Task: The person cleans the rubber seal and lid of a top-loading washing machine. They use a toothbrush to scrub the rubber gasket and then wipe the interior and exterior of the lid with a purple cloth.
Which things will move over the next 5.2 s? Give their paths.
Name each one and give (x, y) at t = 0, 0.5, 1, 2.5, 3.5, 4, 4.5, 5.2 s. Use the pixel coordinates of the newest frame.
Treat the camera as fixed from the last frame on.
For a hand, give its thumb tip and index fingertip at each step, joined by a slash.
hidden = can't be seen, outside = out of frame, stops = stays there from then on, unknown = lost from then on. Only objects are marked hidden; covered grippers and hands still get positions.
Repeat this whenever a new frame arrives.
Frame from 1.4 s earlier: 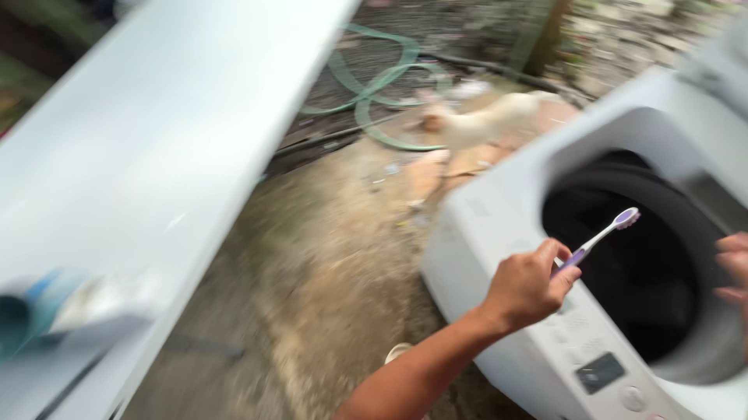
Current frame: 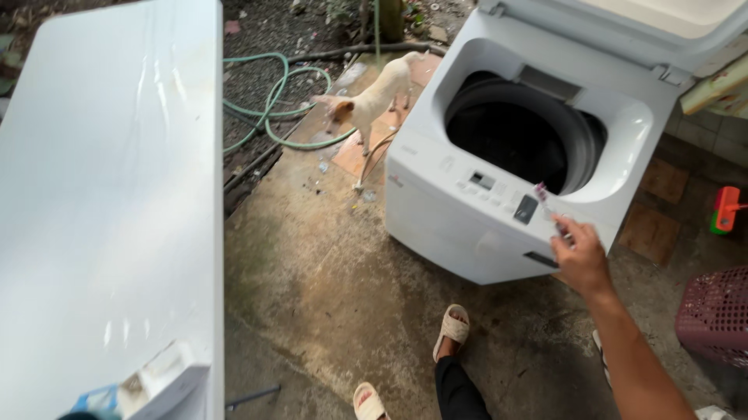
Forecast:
purple and white toothbrush: (554, 217) (607, 88) (586, 90) stops
black-handled knife: hidden (510, 108) (543, 88) (526, 90) (528, 84) (519, 87) (518, 100) (523, 97)
left hand: (236, 386)/(220, 385) (467, 181)/(463, 167) (527, 126)/(527, 117) (521, 114)/(511, 118) (515, 108)/(510, 109) (517, 113)/(512, 110) (514, 119)/(508, 111) (517, 113)/(506, 120)
right hand: (551, 236)/(551, 221) (612, 104)/(611, 93) (601, 106)/(600, 93) (528, 110)/(514, 116) (559, 122)/(572, 103) stops

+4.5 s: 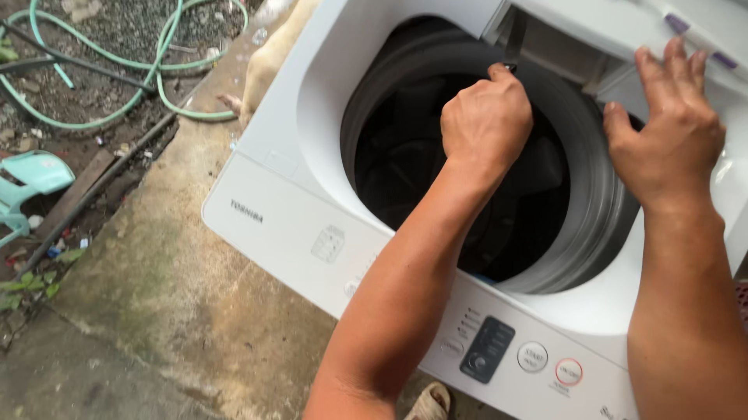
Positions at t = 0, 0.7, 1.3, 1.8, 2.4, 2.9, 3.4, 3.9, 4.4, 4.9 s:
black-handled knife: (510, 66) (503, 62) (515, 66) (502, 56) (497, 56) (507, 45) (505, 54) (528, 68) (511, 43) (501, 42)
left hand: (499, 89)/(488, 67) (507, 76)/(483, 90) (515, 81)/(506, 100) (491, 74)/(494, 89) (484, 89)/(483, 99) (483, 77)/(494, 41) (500, 65)/(484, 71) (516, 76)/(513, 52) (485, 67)/(497, 32) (483, 63)/(491, 35)
right hand: (611, 106)/(644, 53) (609, 102)/(643, 44) (609, 102)/(643, 48) (605, 106)/(638, 53) (599, 99)/(632, 35) (599, 104)/(632, 39) (604, 101)/(639, 34) (603, 103)/(634, 42) stops

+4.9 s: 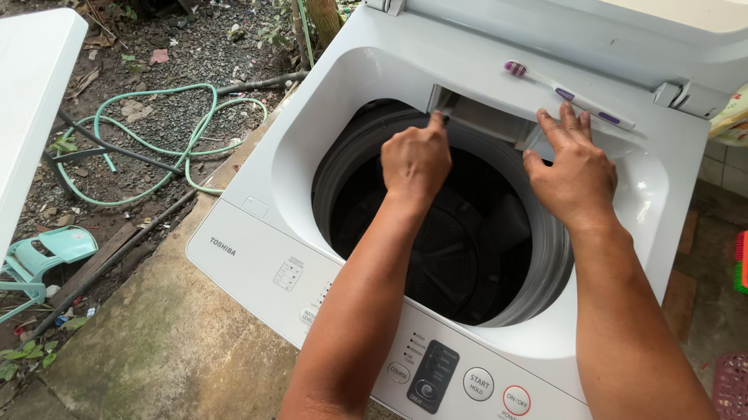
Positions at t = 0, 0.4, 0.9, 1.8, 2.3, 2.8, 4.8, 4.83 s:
black-handled knife: (444, 117) (443, 118) (426, 131) (444, 130) (443, 126) (439, 123) (505, 148) (504, 144)
left hand: (431, 131)/(438, 113) (436, 133)/(437, 116) (425, 138)/(415, 145) (436, 145)/(429, 127) (433, 146)/(429, 136) (432, 141)/(428, 122) (492, 153)/(500, 153) (494, 151)/(500, 150)
right hand: (528, 155)/(542, 113) (527, 159)/(540, 117) (528, 158)/(540, 117) (529, 162)/(541, 122) (546, 165)/(543, 118) (545, 167)/(547, 121) unknown

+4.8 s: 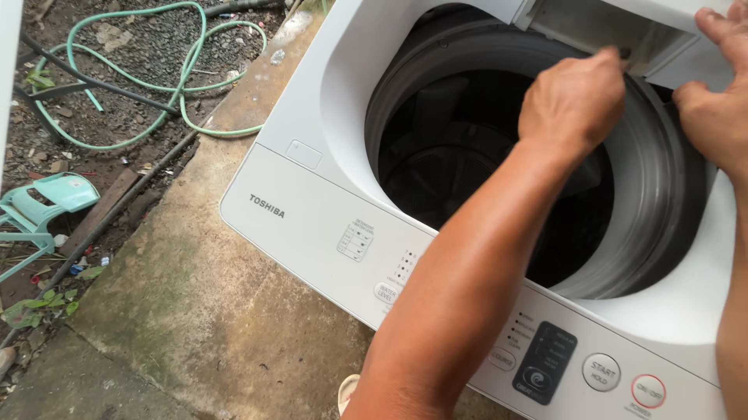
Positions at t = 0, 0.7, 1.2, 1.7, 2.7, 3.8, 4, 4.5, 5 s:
black-handled knife: (623, 54) (599, 57) (642, 21) outside outside outside outside outside outside
left hand: (608, 65)/(610, 63) (589, 66)/(571, 82) (587, 73)/(570, 105) (588, 94)/(567, 125) (649, 92)/(621, 111) (620, 126)/(614, 119) (628, 124)/(621, 112) (649, 96)/(616, 119) (662, 97)/(630, 116)
right hand: (692, 86)/(712, 27) (717, 72)/outside (726, 62)/outside outside outside/(738, 2) outside outside outside outside

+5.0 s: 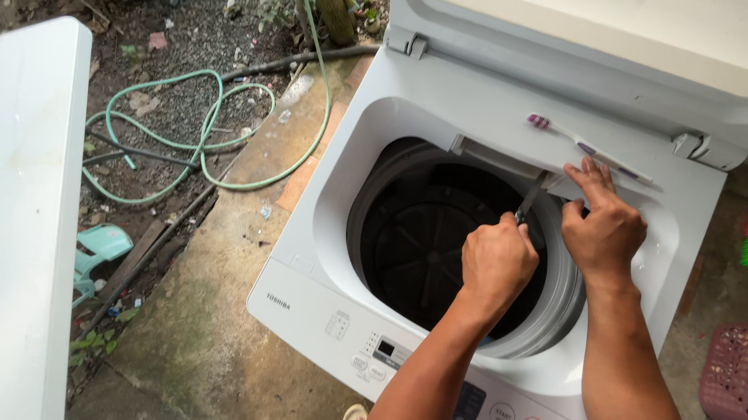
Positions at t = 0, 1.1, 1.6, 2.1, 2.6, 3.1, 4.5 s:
purple and white toothbrush: (589, 149) (563, 157) outside outside hidden hidden hidden
black-handled knife: (521, 212) outside outside outside hidden hidden hidden
grey and purple cloth: hidden hidden outside outside outside outside (530, 301)
left hand: (525, 227)/(513, 232) outside outside outside outside outside (423, 239)/(434, 231)
right hand: (581, 202)/(568, 166) (585, 184)/(581, 165) (386, 217)/(376, 198) outside outside outside (546, 286)/(525, 253)

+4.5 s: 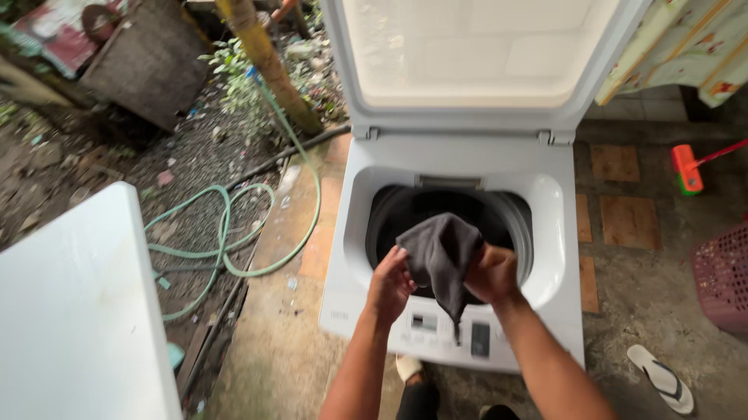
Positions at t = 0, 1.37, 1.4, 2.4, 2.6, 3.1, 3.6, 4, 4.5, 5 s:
grey and purple cloth: (442, 257) (423, 216) (423, 219) (434, 201) (462, 198) (468, 184) (434, 232) (466, 226) (484, 224) (480, 209)
left hand: (401, 255)/(409, 249) (423, 227)/(407, 213) (424, 229)/(412, 217) (467, 190)/(470, 181) (455, 208)/(458, 204) (470, 199)/(468, 189) (436, 210)/(433, 200) (466, 215)/(462, 200) (484, 208)/(469, 191) (485, 201)/(483, 197)
right hand: (477, 256)/(459, 241) (457, 207)/(447, 208) (457, 205)/(445, 206) (514, 171)/(513, 167) (515, 169)/(512, 165) (513, 172)/(511, 162) (514, 175)/(513, 162) (505, 176)/(505, 162) stops

